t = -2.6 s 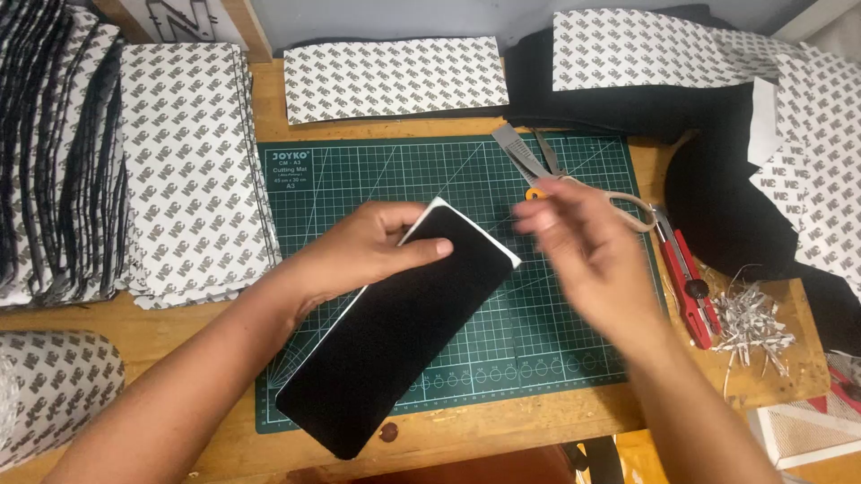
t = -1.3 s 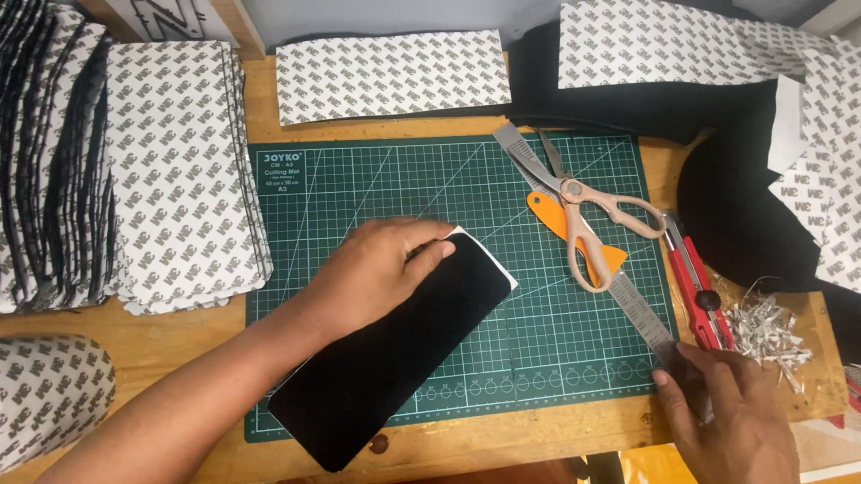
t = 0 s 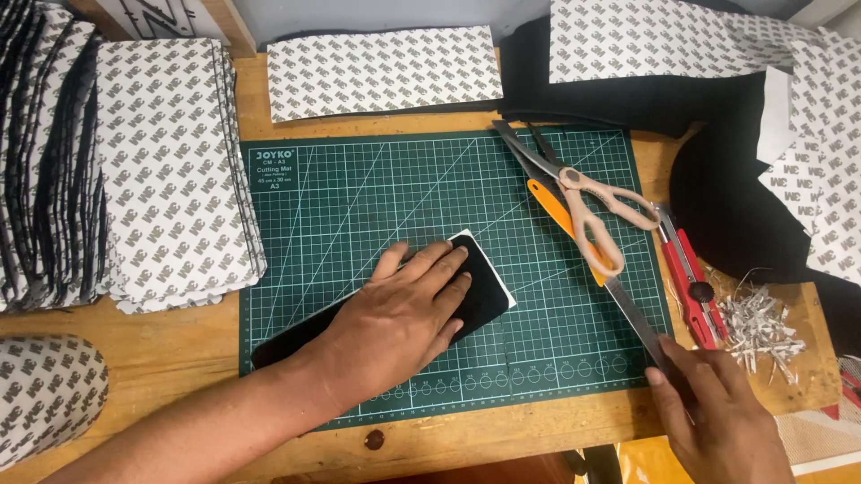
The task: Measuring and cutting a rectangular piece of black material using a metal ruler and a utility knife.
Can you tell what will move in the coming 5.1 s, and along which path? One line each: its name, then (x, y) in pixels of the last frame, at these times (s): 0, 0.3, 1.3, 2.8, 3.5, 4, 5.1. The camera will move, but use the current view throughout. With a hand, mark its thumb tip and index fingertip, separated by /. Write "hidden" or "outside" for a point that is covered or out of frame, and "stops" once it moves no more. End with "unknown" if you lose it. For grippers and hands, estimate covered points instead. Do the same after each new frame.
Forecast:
black rectangular piece with white backing: (383, 323) (378, 315) (384, 304) (390, 295) stops
metal ruler: (601, 269) (580, 275) (501, 314) (507, 313) (506, 312) (507, 313) (515, 321)
left hand: (460, 323)/(466, 281) (450, 329)/(467, 286) (485, 325)/(487, 285) (507, 342)/(511, 267) (505, 340)/(511, 267) (511, 346)/(513, 269) (513, 346)/(514, 267)
right hand: (655, 384)/(668, 341) (661, 407)/(644, 382) (530, 450)/(549, 403) (501, 438)/(535, 399) (505, 431)/(529, 397) (507, 430)/(527, 396) (591, 395)/(593, 369)

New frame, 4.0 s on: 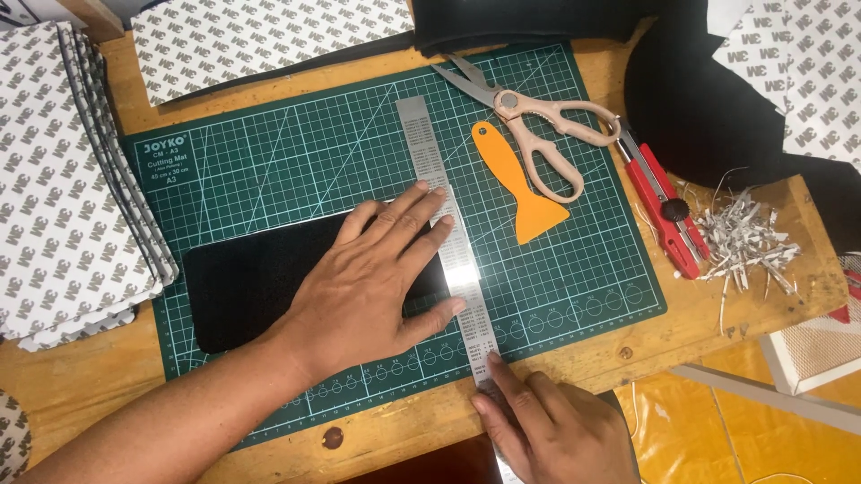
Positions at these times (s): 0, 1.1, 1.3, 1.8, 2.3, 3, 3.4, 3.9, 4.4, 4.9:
red utility knife: (663, 200) (663, 200) (663, 200) (660, 190) (663, 189) (715, 220) (602, 259) (499, 249) (486, 243) (481, 243)
right hand: (476, 400)/(492, 359) (564, 345)/(562, 316) (662, 221)/(691, 187) (649, 213)/(697, 157) (657, 215)/(690, 188) (700, 267)/(754, 219) (595, 306)/(616, 271) (494, 294)/(500, 220) (482, 285)/(487, 212) (475, 283)/(482, 213)

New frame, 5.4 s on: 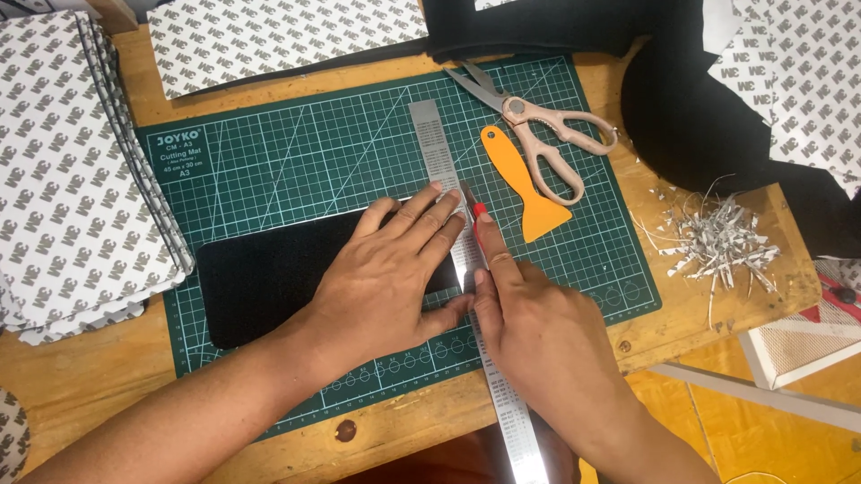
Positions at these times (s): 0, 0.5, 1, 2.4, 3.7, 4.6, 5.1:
red utility knife: (487, 239) (490, 249) (506, 291) (618, 300) (631, 216) (640, 233) (640, 233)
thin white trimmed strip: hidden hidden hidden (520, 246) (453, 224) (465, 264) (534, 338)
left hand: (474, 303)/(461, 216) (474, 300)/(463, 212) (476, 300)/(461, 216) (480, 303)/(461, 217) (421, 239)/(445, 232) (456, 279)/(478, 251) (468, 311)/(495, 267)
right hand: (477, 285)/(482, 218) (480, 300)/(483, 230) (496, 348)/(499, 275) (630, 342)/(626, 295) (622, 252)/(647, 203) (588, 298)/(589, 279) (532, 317)/(540, 303)

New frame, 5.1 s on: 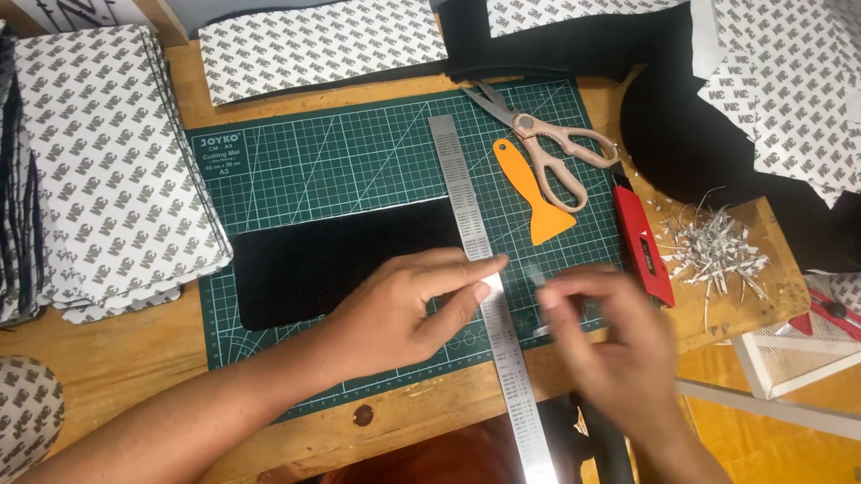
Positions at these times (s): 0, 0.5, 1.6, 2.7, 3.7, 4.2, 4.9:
black rectangular piece with white backing: (357, 263) (357, 263) (357, 263) (357, 263) (381, 256) (382, 259) (413, 241)
metal ruler: (488, 281) (488, 281) (488, 281) (488, 281) (575, 252) (568, 236) (576, 238)
thin white trimmed strip: (542, 327) hidden (731, 232) hidden hidden hidden hidden
left hand: (485, 294)/(509, 257) (451, 272)/(429, 261) (450, 272)/(435, 251) (453, 277)/(435, 248) (464, 299)/(453, 273) (472, 306)/(446, 251) (457, 314)/(434, 272)
right hand: (541, 306)/(548, 293) (756, 242)/(751, 230) (735, 236)/(760, 236) (536, 437)/(567, 334) (597, 382)/(625, 326) (578, 340)/(597, 306) (603, 408)/(637, 344)

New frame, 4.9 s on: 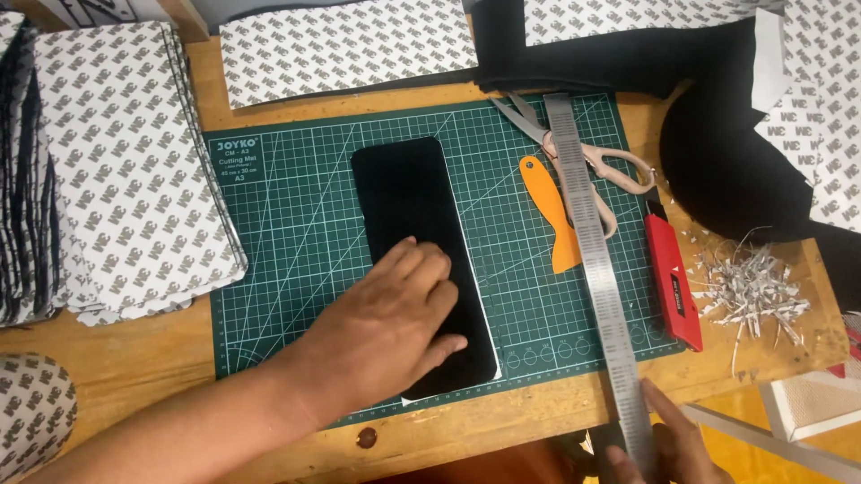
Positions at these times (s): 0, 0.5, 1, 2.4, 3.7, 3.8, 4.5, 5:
black rectangular piece with white backing: (425, 266) (422, 268) (441, 253) stops
metal ruler: (597, 269) (531, 282) (467, 293) (468, 298) (471, 292) (472, 293) (503, 292) (501, 281)
left hand: (466, 352)/(445, 304) (453, 294)/(445, 230) (462, 292)/(436, 228) (462, 289)/(450, 209) (463, 289)/(448, 210) (464, 288)/(449, 209) (491, 278)/(478, 200) (490, 276)/(480, 192)
right hand: (612, 448)/(653, 384) outside/(589, 412) (491, 470)/(514, 391) (475, 473)/(496, 410) (504, 427)/(494, 406) (503, 427)/(494, 406) (525, 432)/(524, 406) (521, 422)/(516, 396)

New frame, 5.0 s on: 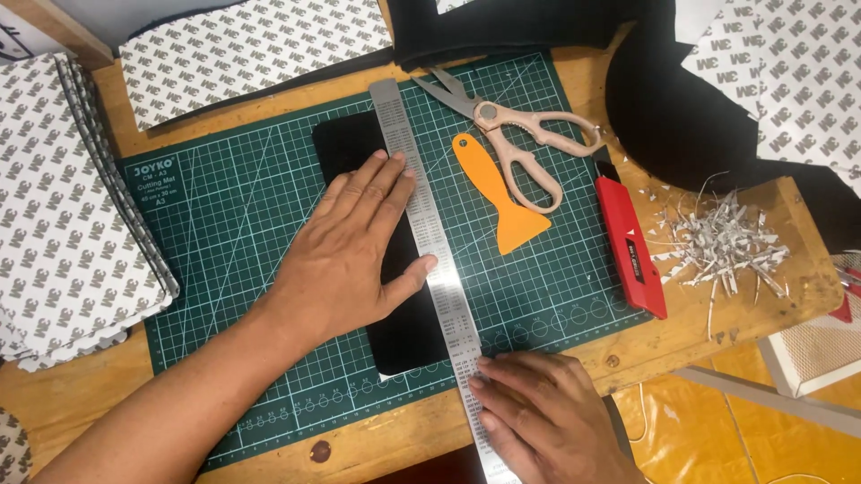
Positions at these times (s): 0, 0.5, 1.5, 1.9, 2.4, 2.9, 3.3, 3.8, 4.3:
red utility knife: (630, 239) (630, 239) (630, 239) (630, 239) (630, 239) (630, 239) (630, 239) (662, 218) (506, 210)
left hand: (433, 262)/(412, 174) (434, 264)/(412, 174) (446, 288)/(410, 175) (449, 291)/(412, 173) (448, 291)/(419, 170) (465, 324)/(426, 179) stops
right hand: (482, 412)/(473, 386) (481, 411)/(473, 384) (480, 410)/(471, 386) (481, 411)/(471, 387) (481, 413)/(470, 387) (481, 415)/(471, 387) (591, 272)/(634, 220) (662, 241)/(674, 201) (500, 256)/(521, 183)

